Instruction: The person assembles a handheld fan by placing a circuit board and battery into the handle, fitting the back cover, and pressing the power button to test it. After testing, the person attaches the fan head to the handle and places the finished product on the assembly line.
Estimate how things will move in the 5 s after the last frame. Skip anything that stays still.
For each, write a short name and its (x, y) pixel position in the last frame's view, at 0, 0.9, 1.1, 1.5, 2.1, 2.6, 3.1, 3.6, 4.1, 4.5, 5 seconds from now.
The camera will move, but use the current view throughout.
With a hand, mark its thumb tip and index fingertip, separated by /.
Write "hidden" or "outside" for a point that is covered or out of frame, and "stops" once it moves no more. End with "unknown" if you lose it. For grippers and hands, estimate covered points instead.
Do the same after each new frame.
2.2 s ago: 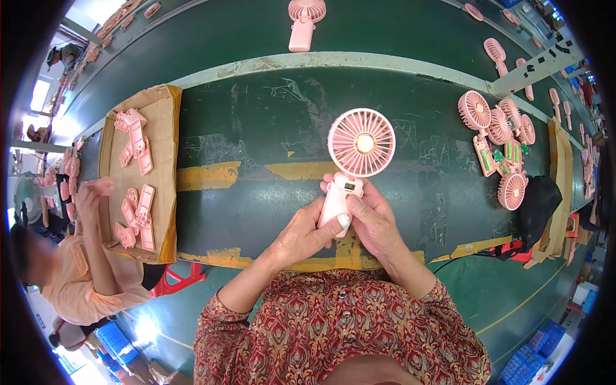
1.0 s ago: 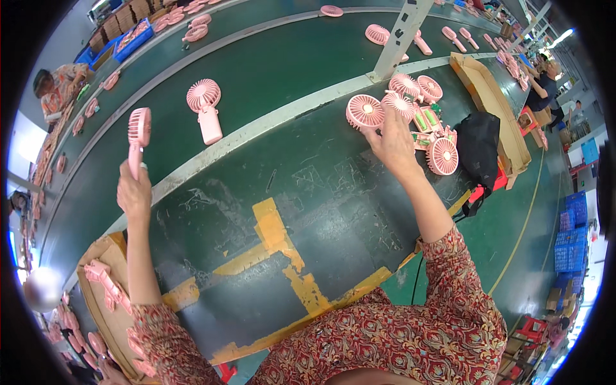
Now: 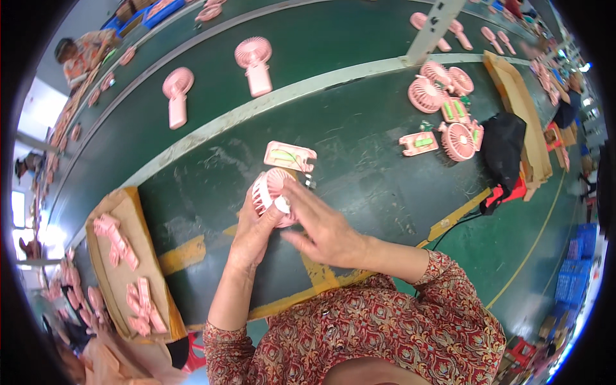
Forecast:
round pink fan head: (273, 193) (202, 224) (233, 246) (247, 229) (263, 203) stops
pink fan handle with battery: (291, 156) (310, 220) (314, 231) (309, 254) (303, 246) stops
left hand: (281, 199)/(276, 178) (197, 234)/(196, 208) (224, 256)/(219, 215) (241, 233)/(233, 207) (264, 241)/(242, 220) (271, 248)/(269, 242) (278, 249)/(276, 245) (279, 249)/(277, 243) (280, 248)/(277, 243) (283, 253)/(280, 234) (290, 255)/(289, 235)
right hand: (290, 229)/(288, 185) (292, 220)/(293, 218) (288, 220)/(297, 233) (285, 260)/(279, 249) (287, 234)/(283, 237) (288, 226)/(285, 235) (295, 217)/(284, 230) (296, 221)/(285, 231) (296, 222)/(285, 233) (296, 225)/(286, 233) (296, 240)/(285, 233)

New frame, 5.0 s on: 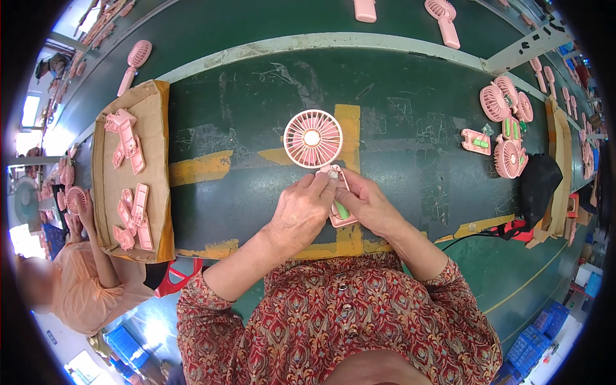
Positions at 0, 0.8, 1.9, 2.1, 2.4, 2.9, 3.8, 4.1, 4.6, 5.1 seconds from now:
round pink fan head: (313, 139) (308, 139) (315, 135) (339, 134) (326, 134) (339, 138) (326, 128) (328, 127) (323, 129) (317, 133)
pink fan handle with battery: (339, 199) (324, 203) (334, 201) (350, 199) (341, 200) (345, 204) (332, 193) (340, 193) (335, 188) (326, 190)
pink handle cover: hidden hidden hidden (129, 110) (173, 107) (278, 163) (305, 190) (323, 188) (325, 189) (320, 192)
left hand: (323, 204)/(330, 183) (325, 198)/(321, 193) (118, 137)/(109, 128) (137, 117)/(132, 123) (167, 108)/(165, 108) (244, 163)/(255, 145) (312, 209)/(291, 178) (319, 210)/(302, 173) (325, 212)/(303, 178) (329, 218)/(305, 180)
right hand: (334, 191)/(323, 179) (340, 162)/(327, 166) (321, 170)/(309, 172) (334, 169)/(321, 170) (319, 165)/(306, 169) (317, 167)/(302, 171) (337, 165)/(322, 164) (338, 168)/(321, 162) (333, 196)/(316, 162) (323, 194)/(312, 167)

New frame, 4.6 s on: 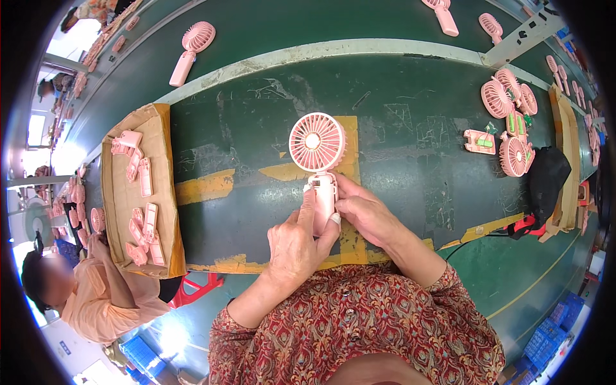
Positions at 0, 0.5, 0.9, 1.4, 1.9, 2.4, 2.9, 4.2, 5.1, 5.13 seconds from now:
round pink fan head: (318, 142) (310, 148) (330, 138) (358, 146) (380, 43) outside stops
pink fan handle with battery: (333, 200) (322, 204) (321, 205) (333, 212) (338, 85) (340, 6) stops
pink handle cover: (322, 202) (316, 206) (321, 205) (333, 212) (338, 85) (340, 6) stops
round pink fan head: (514, 156) (514, 156) (514, 156) (514, 156) (514, 156) (514, 156) (378, 119) (264, 154) (303, 165) (303, 165)
pink fan handle with battery: (479, 141) (479, 141) (479, 141) (479, 141) (479, 141) (466, 134) (361, 186) (341, 187) (343, 219) (344, 219)
left hand: (329, 221)/(306, 189) (334, 226)/(308, 190) (334, 212)/(318, 200) (346, 227)/(335, 214) (304, 105)/(303, 111) (318, 36)/(305, 15) (387, 135)/(389, 91) (254, 164)/(252, 133) (299, 171)/(286, 142) (300, 170)/(286, 142)
right hand: (336, 205)/(319, 172) (326, 204)/(315, 177) (338, 188)/(326, 170) (344, 196)/(334, 173) (425, 145)/(438, 124) (472, 144)/(469, 128) (381, 226)/(373, 217) (346, 190)/(350, 174) (325, 215)/(321, 208) (324, 216)/(321, 208)

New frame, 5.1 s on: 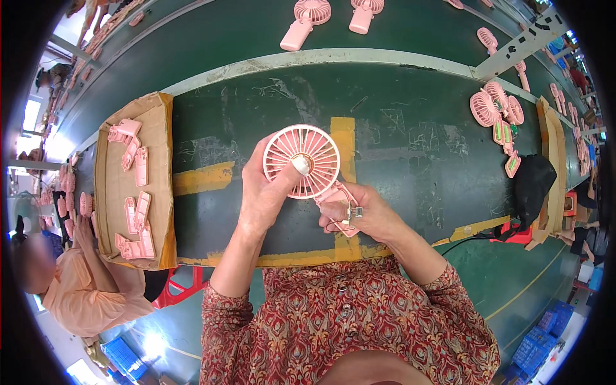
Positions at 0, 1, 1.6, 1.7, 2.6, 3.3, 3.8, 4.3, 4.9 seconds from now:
round pink fan head: (301, 162) (313, 147) (314, 145) (312, 143) (313, 144) (311, 146) (310, 147) (311, 145) (331, 141)
pink fan handle with battery: (342, 210) (342, 201) stops
left hand: (304, 160)/(290, 135) (323, 188)/(321, 190) (321, 197)/(318, 176) (317, 195)/(316, 175) (314, 189)/(313, 182) (316, 193)/(324, 175) (320, 205)/(329, 179) (315, 196)/(323, 175) (331, 204)/(333, 194)
right hand: (324, 206)/(319, 201) (331, 174)/(320, 186) (335, 172)/(322, 185) (340, 169)/(323, 181) (340, 168)/(323, 178) (338, 174)/(323, 181) (331, 192)/(320, 183) (333, 174)/(321, 184) (337, 175)/(326, 175)

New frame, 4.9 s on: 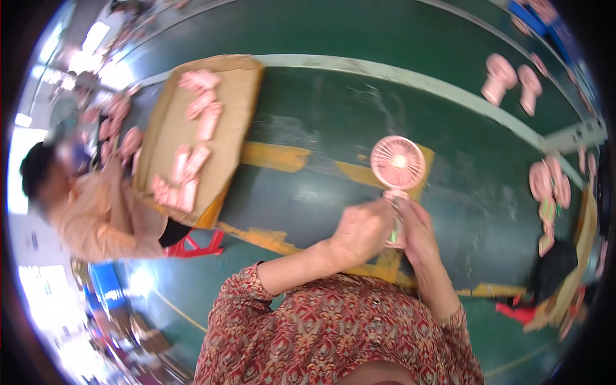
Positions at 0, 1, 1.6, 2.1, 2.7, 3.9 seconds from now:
pink fan handle with battery: (396, 220) (388, 218) (386, 218) (389, 220) (385, 215) (379, 217)
pink handle cover: hidden (320, 172) (362, 213) (379, 214) stops
left hand: (387, 224)/(393, 215) (320, 177)/(308, 155) (364, 228)/(352, 205) (383, 227)/(368, 193) (380, 230)/(369, 194) (383, 233)/(370, 197)
right hand: (401, 198)/(390, 194) (397, 197)/(382, 192) (399, 195)/(384, 191) (397, 208)/(384, 188) (389, 219)/(380, 188) (397, 206)/(381, 188)

